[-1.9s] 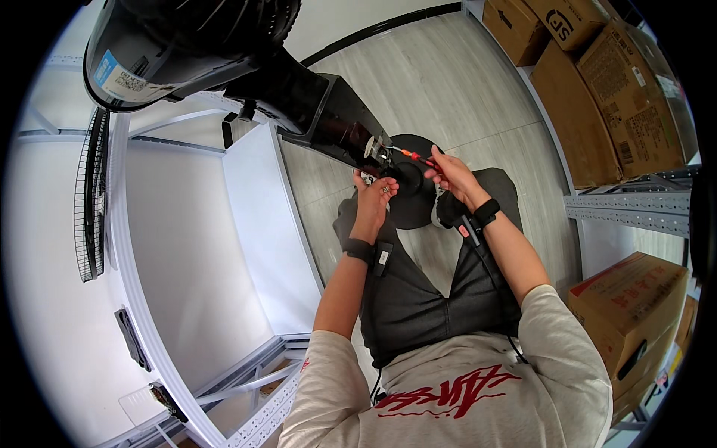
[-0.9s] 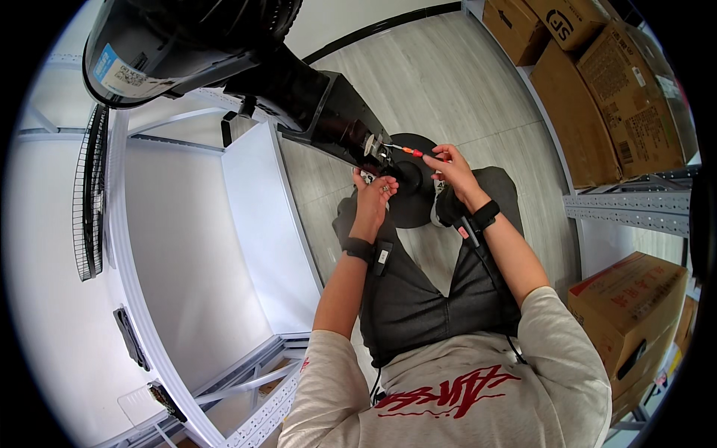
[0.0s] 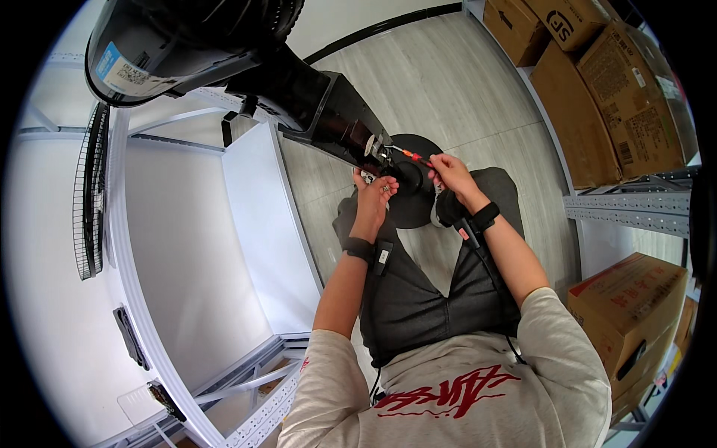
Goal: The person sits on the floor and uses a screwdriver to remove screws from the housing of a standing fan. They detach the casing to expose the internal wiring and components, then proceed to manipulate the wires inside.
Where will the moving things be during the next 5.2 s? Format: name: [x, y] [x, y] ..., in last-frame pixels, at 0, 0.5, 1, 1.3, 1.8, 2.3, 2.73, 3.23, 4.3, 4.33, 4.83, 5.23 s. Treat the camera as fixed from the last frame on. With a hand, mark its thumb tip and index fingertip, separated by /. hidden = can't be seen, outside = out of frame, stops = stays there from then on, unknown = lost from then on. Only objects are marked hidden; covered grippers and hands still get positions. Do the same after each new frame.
red and black screwdriver: [418, 158] [417, 155] [418, 157] [425, 159] [434, 163] [434, 178] [424, 173] [408, 168] stops
small silver screws: [387, 188] [386, 188] [388, 188] [389, 188] [393, 187] [396, 190] [374, 191] [371, 185] stops
left hand: [384, 180]/[364, 164] [383, 181]/[364, 165] [386, 180]/[365, 165] [387, 180]/[386, 174] [391, 177]/[394, 170] [394, 175]/[403, 174] [368, 180]/[374, 176] [368, 178]/[352, 159] [368, 175]/[360, 156] stops
right hand: [429, 158]/[428, 161] [429, 153]/[429, 160] [429, 158]/[427, 161] [435, 160]/[433, 160] [446, 164]/[444, 165] [447, 176]/[444, 178] [439, 173]/[435, 174] [422, 168]/[420, 169] [413, 175]/[412, 173] [413, 174]/[411, 175] [411, 180]/[413, 172] [428, 164]/[418, 175]

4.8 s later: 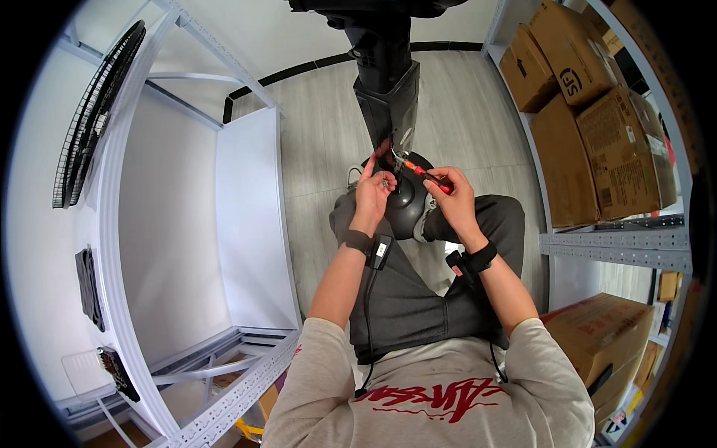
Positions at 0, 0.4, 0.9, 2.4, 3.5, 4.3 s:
right hand: [430, 181]/[432, 175] [446, 170]/[435, 179] [445, 174]/[439, 181] [446, 175]/[440, 178] [440, 180]/[438, 181] [429, 188]/[428, 193]

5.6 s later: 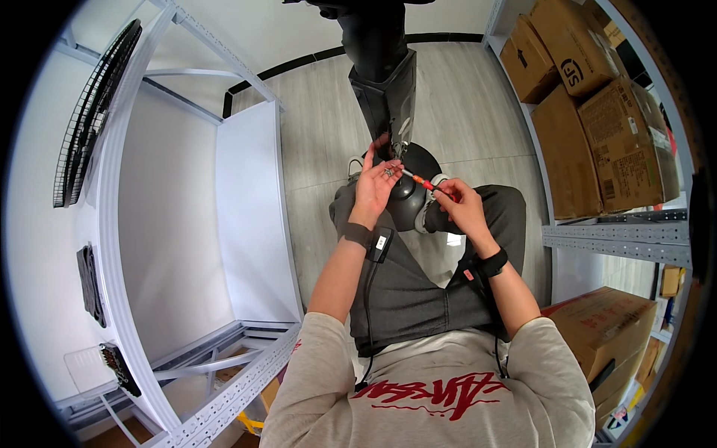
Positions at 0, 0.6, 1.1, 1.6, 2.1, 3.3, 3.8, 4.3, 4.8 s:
red and black screwdriver: [429, 186] [430, 183] [345, 161] [242, 197] [264, 187] [275, 182] [284, 191] [437, 167] [461, 149]
small silver screws: [389, 172] [389, 173] [310, 199] [194, 253] [101, 306] stops
left hand: [385, 163]/[379, 144] [384, 164]/[378, 146] [310, 186]/[313, 179] [99, 297]/[100, 296] [103, 289]/[102, 286] [84, 266]/[96, 278] [106, 268]/[97, 256] [357, 131]/[357, 106] [373, 129]/[385, 110]
right hand: [437, 194]/[441, 189] [437, 189]/[441, 187] [355, 160]/[357, 163] [250, 192]/[255, 192] [271, 183]/[276, 184] [286, 176]/[291, 178] [295, 187]/[299, 191] [442, 179]/[433, 168] [468, 156]/[455, 148]

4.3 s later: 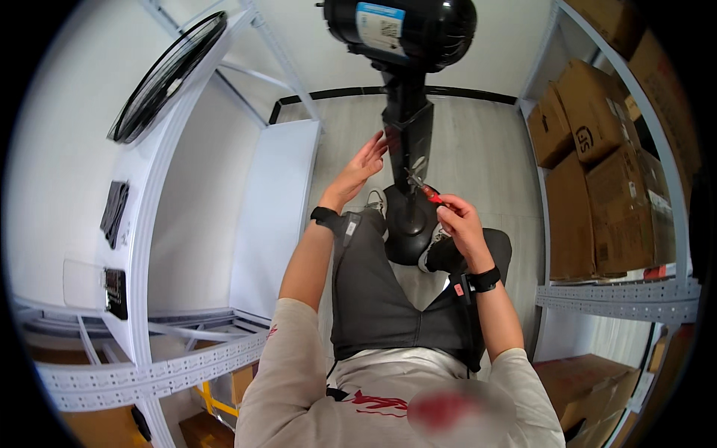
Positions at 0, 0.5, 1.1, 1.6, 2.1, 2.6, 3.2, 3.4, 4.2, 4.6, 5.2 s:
red and black screwdriver: [436, 198] [460, 189] [471, 185] [473, 189] [425, 193] [406, 210] [389, 209] [389, 209] [386, 209] [384, 210] [375, 213]
black fan control panel casing: [393, 146] [394, 149] [372, 127] [349, 138] [347, 190] [361, 212] [358, 203] stops
left hand: [379, 158]/[384, 140] [393, 161]/[407, 149] [362, 143]/[378, 127] [334, 146]/[351, 131] [314, 160]/[351, 164] [330, 187]/[368, 187] [335, 193]/[366, 187] stops
right hand: [438, 209]/[434, 199] [465, 196]/[455, 187] [476, 190]/[466, 183] [479, 197]/[468, 188] [435, 205]/[429, 195] [419, 219]/[412, 208] [397, 209]/[399, 207] [397, 208]/[399, 206] [392, 211]/[394, 207] [390, 203]/[399, 202] [379, 212]/[393, 210]

